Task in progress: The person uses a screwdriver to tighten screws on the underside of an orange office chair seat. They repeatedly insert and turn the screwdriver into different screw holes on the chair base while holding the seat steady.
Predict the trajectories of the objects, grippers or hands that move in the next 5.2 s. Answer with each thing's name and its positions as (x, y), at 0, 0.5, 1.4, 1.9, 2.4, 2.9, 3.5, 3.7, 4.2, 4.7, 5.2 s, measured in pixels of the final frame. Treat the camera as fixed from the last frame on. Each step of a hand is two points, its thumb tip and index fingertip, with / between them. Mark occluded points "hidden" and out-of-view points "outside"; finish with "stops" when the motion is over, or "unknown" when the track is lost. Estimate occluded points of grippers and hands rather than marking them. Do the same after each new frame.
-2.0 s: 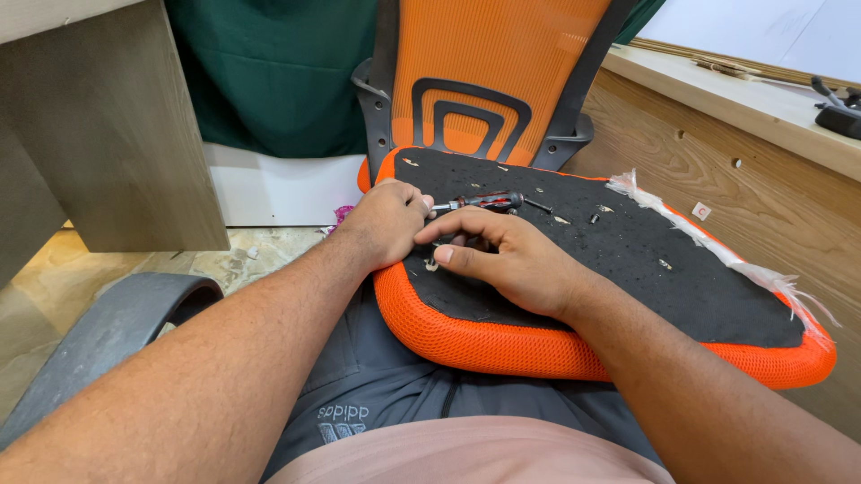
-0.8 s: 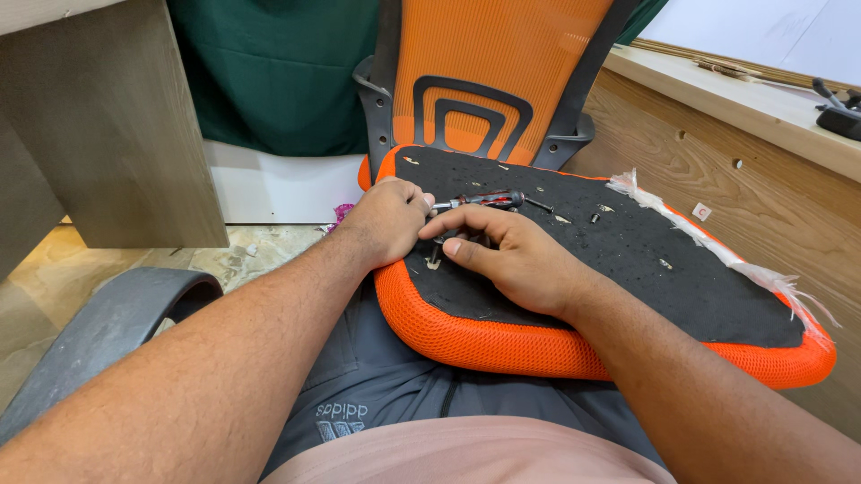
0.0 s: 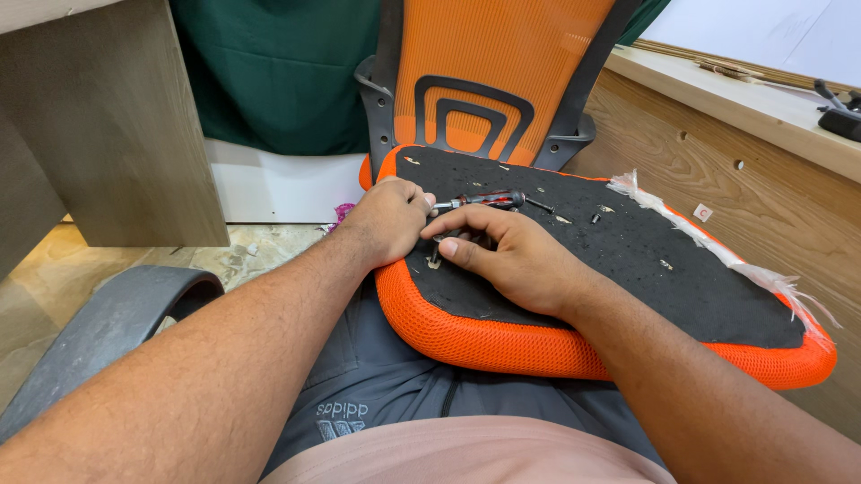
orange chair seat with black underside: (599, 268) (599, 268) (598, 269) (599, 269) (599, 270) (598, 269) (599, 269) (599, 269) (598, 269) (566, 269) (553, 267)
red and black screwdriver: (480, 200) (497, 198) (487, 199) (481, 201) (498, 198) (480, 200) stops
black screw: (435, 253) (435, 252) (434, 251) (435, 253) (435, 253) (435, 251) (431, 254) (430, 258) (428, 259) (578, 222) (664, 245)
left hand: (430, 195)/(423, 215) (430, 196)/(424, 214) (430, 196)/(424, 215) (429, 196)/(423, 213) (431, 196)/(422, 218) (429, 195)/(424, 213) (430, 198)/(424, 215) (430, 196)/(423, 215) (430, 194)/(426, 215) (430, 195)/(421, 213) (431, 211)/(419, 196)
right hand: (445, 250)/(431, 241) (445, 236)/(428, 221) (442, 236)/(422, 225) (446, 249)/(432, 240) (443, 240)/(437, 225) (440, 243)/(420, 236) (441, 252)/(425, 240) (440, 251)/(430, 238) (441, 260)/(435, 245) (589, 225)/(591, 225) (669, 251)/(673, 249)

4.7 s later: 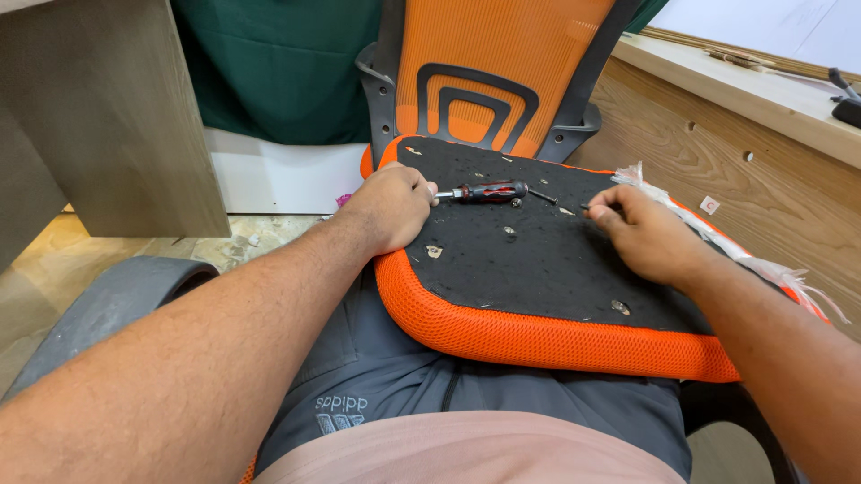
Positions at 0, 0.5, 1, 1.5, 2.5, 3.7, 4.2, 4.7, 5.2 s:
orange chair seat with black underside: (572, 258) (559, 257) (521, 249) (516, 242) (509, 245) stops
red and black screwdriver: (479, 192) (479, 193) (456, 169) (464, 166) (566, 190) (623, 146) (633, 145) stops
black screw: (585, 208) (673, 233) (618, 221) (567, 211) (550, 218) stops
black screw: (619, 305) (619, 305) (619, 305) (619, 305) (619, 305) (546, 302) stops
left hand: (434, 184)/(425, 203) (435, 200)/(423, 185) (434, 206)/(422, 183) (442, 198)/(429, 186) (532, 223)/(517, 224) (561, 296)/(539, 289) (566, 279)/(563, 272) (569, 286)/(563, 279) (575, 277)/(577, 267)
right hand: (595, 213)/(598, 214) (676, 240)/(681, 238) (626, 229)/(628, 233) (576, 221)/(580, 221) (591, 169)/(571, 178) (710, 73)/(623, 152) (708, 77)/(641, 163) (717, 64)/(637, 156) (732, 40)/(655, 146)

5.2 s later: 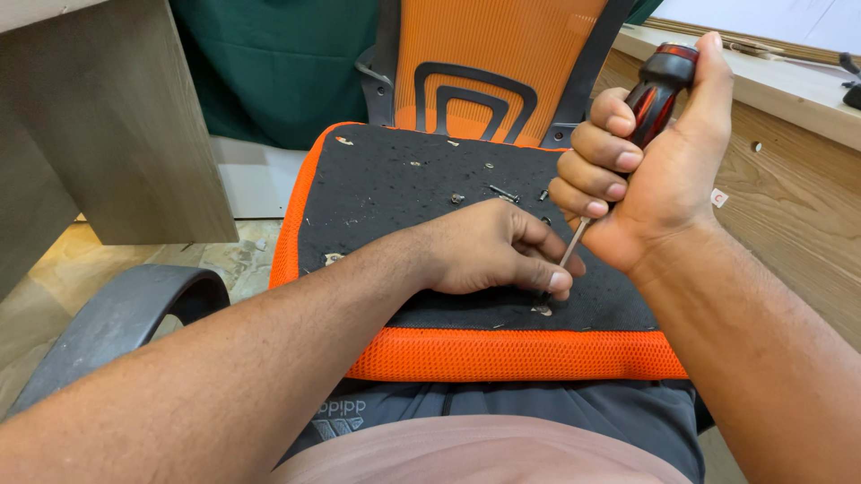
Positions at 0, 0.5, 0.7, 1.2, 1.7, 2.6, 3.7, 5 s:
red and black screwdriver: (632, 145) (611, 154) (627, 144) (637, 142) (622, 154) (613, 158) (602, 161) (608, 156)
left hand: (572, 283)/(574, 272) (570, 259)/(574, 260) (574, 274)/(571, 270) (577, 280)/(560, 276) (584, 287)/(552, 275) (573, 278)/(569, 272) (567, 275)/(568, 266) (565, 276)/(560, 271)
right hand: (729, 40)/(652, 149) (708, 46)/(609, 117) (712, 23)/(631, 129) (737, 27)/(638, 128) (737, 48)/(618, 130) (641, 147)/(607, 131) (611, 197)/(545, 192) (624, 189)/(566, 186)

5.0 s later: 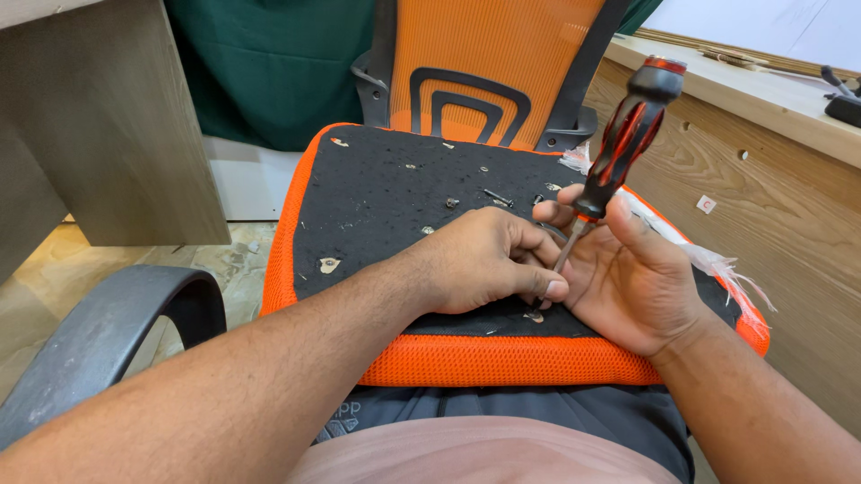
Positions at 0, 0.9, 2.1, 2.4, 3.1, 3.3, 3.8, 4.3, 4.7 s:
red and black screwdriver: (608, 169) (612, 170) (607, 173) (613, 172) (617, 170) (614, 172) (607, 168) (611, 167) (627, 176)
left hand: (565, 288)/(560, 283) (572, 301)/(537, 287) (565, 284)/(554, 284) (571, 291)/(550, 283) (567, 282)/(566, 283) (567, 287)/(564, 283) (572, 296)/(537, 284) (564, 281)/(573, 277) (572, 298)/(545, 286)

